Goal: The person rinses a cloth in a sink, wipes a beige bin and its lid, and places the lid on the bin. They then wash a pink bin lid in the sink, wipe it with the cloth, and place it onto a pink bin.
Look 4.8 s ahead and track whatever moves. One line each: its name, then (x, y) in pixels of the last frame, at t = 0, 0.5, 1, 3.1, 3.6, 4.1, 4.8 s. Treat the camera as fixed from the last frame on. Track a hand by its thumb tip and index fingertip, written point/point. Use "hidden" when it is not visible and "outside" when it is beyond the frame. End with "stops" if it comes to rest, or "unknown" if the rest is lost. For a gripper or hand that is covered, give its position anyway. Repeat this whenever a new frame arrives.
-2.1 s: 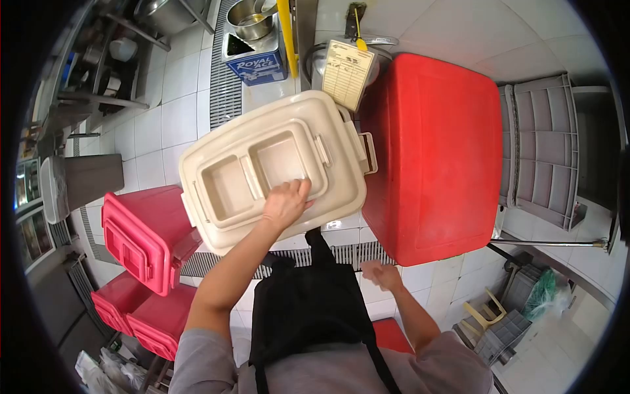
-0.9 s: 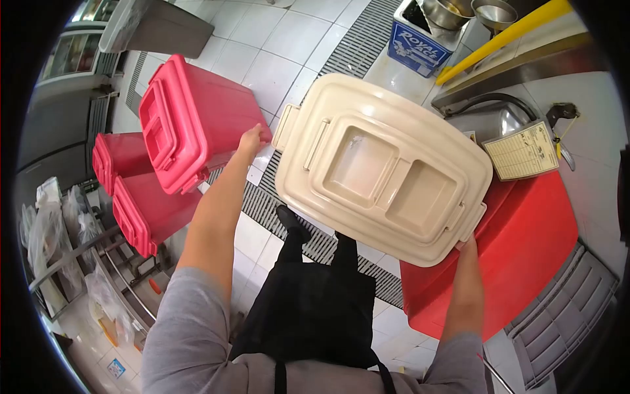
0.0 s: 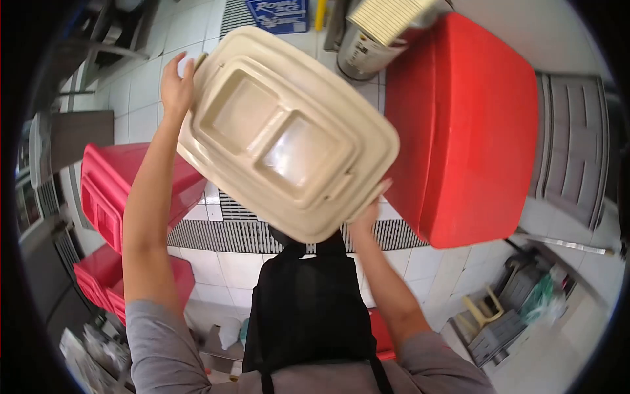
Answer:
beige bin lid: (285, 135) (249, 180) (279, 278) (270, 160) (244, 133) (237, 104) (242, 109)
beige bin: (290, 148) (300, 209) (344, 284) (288, 155) (272, 135) (258, 122) (260, 125)
pink cloth: (372, 205) (305, 230) (363, 323) (325, 140) (260, 187) (305, 154) (280, 161)
left hand: (187, 57)/(182, 52) (276, 210)/(282, 177) (351, 316)/(360, 311) (289, 126)/(259, 116) (279, 115)/(254, 88) (268, 79)/(279, 57) (269, 89)/(266, 66)
right hand: (382, 185)/(373, 174) (309, 255)/(313, 236) (366, 329)/(384, 313) (328, 122)/(323, 117) (270, 176)/(273, 175) (319, 145)/(321, 142) (266, 154)/(264, 152)

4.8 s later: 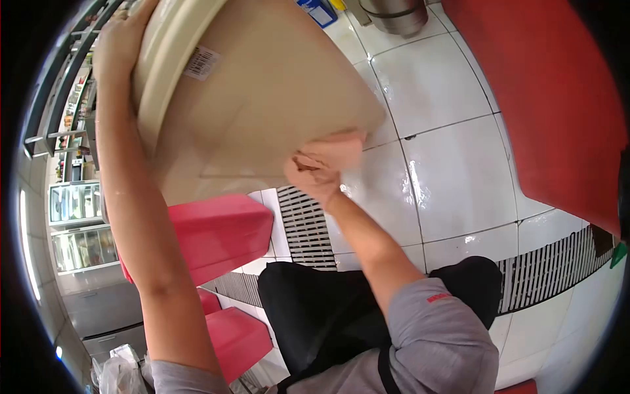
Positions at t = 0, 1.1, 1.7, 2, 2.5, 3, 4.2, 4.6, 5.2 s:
beige bin lid: (162, 59) (125, 116) (131, 103) (128, 108) (125, 115) (130, 117) (136, 137) (141, 129) (154, 118)
beige bin: (261, 103) (245, 133) (245, 133) (242, 134) (257, 124) (240, 139) (263, 124) (261, 125) (282, 124)
pink cloth: (327, 163) (319, 165) (342, 164) (345, 165) (249, 167) (342, 134) (362, 166) (275, 164) (272, 163)
left hand: (144, 6)/outside (135, 33)/(128, 60) (115, 66)/(123, 60) (110, 70)/(117, 67) (106, 83)/(113, 70) (112, 80)/(118, 69) (75, 191)/(98, 180) outside/(139, 13) outside/(144, 7)
right hand: (298, 154)/(294, 151) (333, 126)/(338, 115) (340, 151)/(346, 150) (337, 154)/(340, 153) (217, 143)/(220, 125) (343, 114)/(351, 112) (345, 146)/(346, 134) (282, 134)/(281, 107) (260, 151)/(259, 124)

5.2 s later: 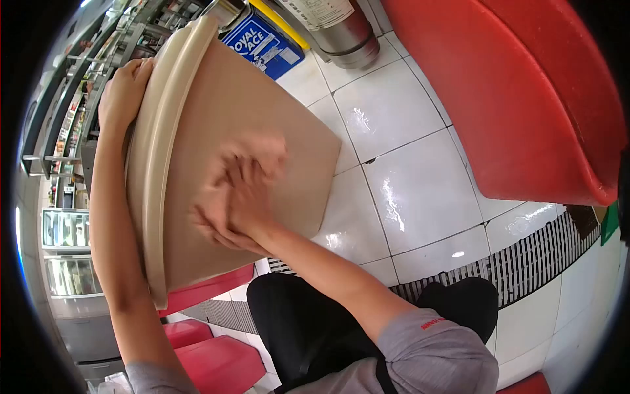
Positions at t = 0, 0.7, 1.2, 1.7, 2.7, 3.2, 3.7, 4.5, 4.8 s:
beige bin lid: (153, 153) (161, 136) (161, 121) (173, 125) (128, 140) (139, 143) (140, 159) (121, 165) (122, 163)
beige bin: (251, 158) (263, 173) (268, 158) (272, 161) (250, 160) (244, 159) (226, 211) (200, 246) (197, 242)
pink cloth: (239, 187) (308, 142) (347, 184) (324, 120) (334, 184) (280, 126) (236, 112) (247, 207) (243, 212)
left hand: (149, 59)/(141, 61) (152, 57)/(149, 46) (149, 58)/(130, 78) (120, 144)/(112, 131) (93, 171)/(111, 160) (103, 175)/(105, 160) (102, 159)/(112, 176) (99, 152)/(112, 162) (100, 150)/(113, 160)
right hand: (230, 178)/(228, 158) (333, 124)/(331, 123) (333, 164)/(340, 161) (310, 77)/(306, 62) (355, 173)/(354, 168) (269, 99)/(265, 81) (186, 46)/(174, 63) (218, 112)/(204, 110) (214, 142)/(216, 126)

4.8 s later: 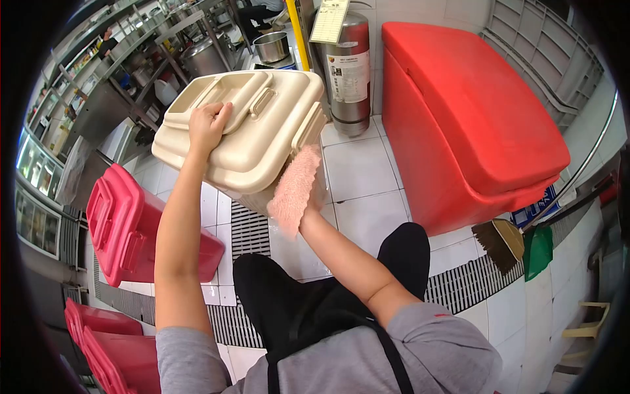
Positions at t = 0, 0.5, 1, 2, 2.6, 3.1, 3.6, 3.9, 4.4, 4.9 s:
beige bin lid: (237, 120) (238, 121) (240, 119) (235, 120) (236, 118) (239, 119) (234, 133) (232, 154) (234, 152) (239, 147)
beige bin: (268, 194) (263, 195) (271, 193) (290, 190) (291, 190) (279, 195) (273, 218) (308, 214) (296, 180) (297, 171)
pink cloth: (295, 189) (293, 189) (314, 187) (329, 148) (329, 157) (311, 168) (290, 194) (293, 267) (312, 236) (320, 156)
left hand: (231, 101)/(223, 113) (231, 103)/(223, 116) (232, 101)/(225, 113) (232, 101)/(223, 114) (233, 102)/(224, 113) (232, 102)/(224, 112) (212, 118)/(207, 128) (198, 135)/(189, 142) (254, 85)/(234, 94) (249, 95)/(231, 91)
right hand: (302, 144)/(299, 136) (287, 142)/(284, 136) (300, 145)/(295, 140) (328, 124)/(327, 128) (323, 129)/(324, 133) (329, 109)/(322, 111) (315, 150)/(297, 144) (298, 237)/(294, 242) (313, 209)/(311, 203) (304, 135)/(299, 134)

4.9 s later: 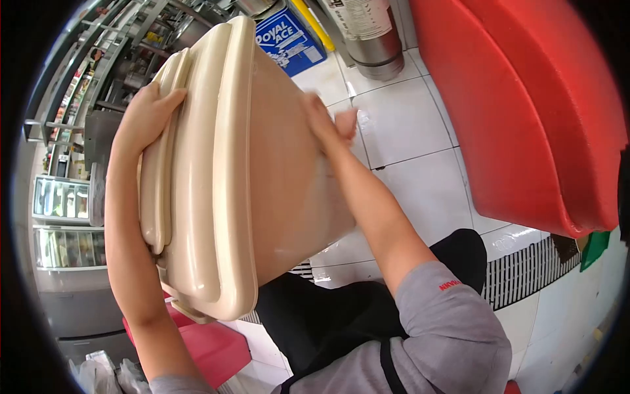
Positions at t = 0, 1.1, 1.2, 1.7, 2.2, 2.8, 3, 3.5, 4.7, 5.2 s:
beige bin lid: (195, 167) (232, 139) (221, 138) (214, 145) (208, 135) (245, 100) (256, 93) (297, 38) (303, 22) (303, 22)
beige bin: (290, 172) (352, 179) (329, 189) (335, 177) (314, 220) (325, 152) (335, 154) (320, 117) (344, 118) (344, 118)
pink cloth: (337, 123) (384, 187) (379, 161) (365, 196) (241, 298) (379, 43) (409, 141) (464, 90) (178, 300) (268, 375)
pink bin lid: (127, 246) (127, 246) (127, 246) (127, 246) (127, 246) (127, 246) (127, 246) (127, 246) (141, 257) (165, 318)
pink bin: (177, 269) (177, 269) (177, 269) (177, 269) (177, 269) (177, 269) (177, 269) (177, 269) (172, 270) (214, 340)
left hand: (178, 92)/(163, 95) (188, 178)/(152, 147) (177, 193)/(145, 159) (135, 180)/(149, 171) (156, 166)/(146, 162) (181, 207)/(144, 173) (170, 185)/(141, 148) (187, 130)/(168, 87) outside (151, 320)/(154, 314)
right hand: (306, 101)/(301, 98) (386, 147)/(371, 151) (367, 133)/(360, 132) (368, 168)/(358, 167) (293, 244)/(270, 227) outside/(347, 13) (403, 25)/(399, 49) outside/(426, 45) (145, 254)/(161, 254) (180, 266)/(244, 259)

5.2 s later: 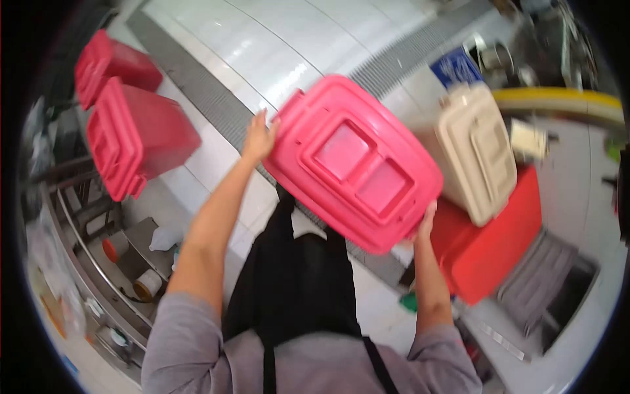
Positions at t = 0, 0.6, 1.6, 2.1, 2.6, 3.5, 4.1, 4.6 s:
pink cloth: (418, 231) (440, 254) (477, 303) hidden hidden hidden hidden hidden
pink bin lid: (354, 165) (387, 215) (428, 279) outside hidden outside outside outside
pink bin: (345, 187) (363, 227) (352, 286) (334, 355) hidden hidden hidden hidden
gray-blue sponge: (119, 338) hidden hidden hidden (106, 325) (165, 392) outside (174, 393)
left hand: (276, 122)/(265, 112) (291, 171)/(292, 177) (404, 311)/(401, 281) outside/(470, 381) unknown
right hand: (436, 199)/(420, 192) (444, 248)/(434, 247) (439, 332)/(439, 330) outside (107, 327)/(99, 327) (161, 392)/outside outside outside

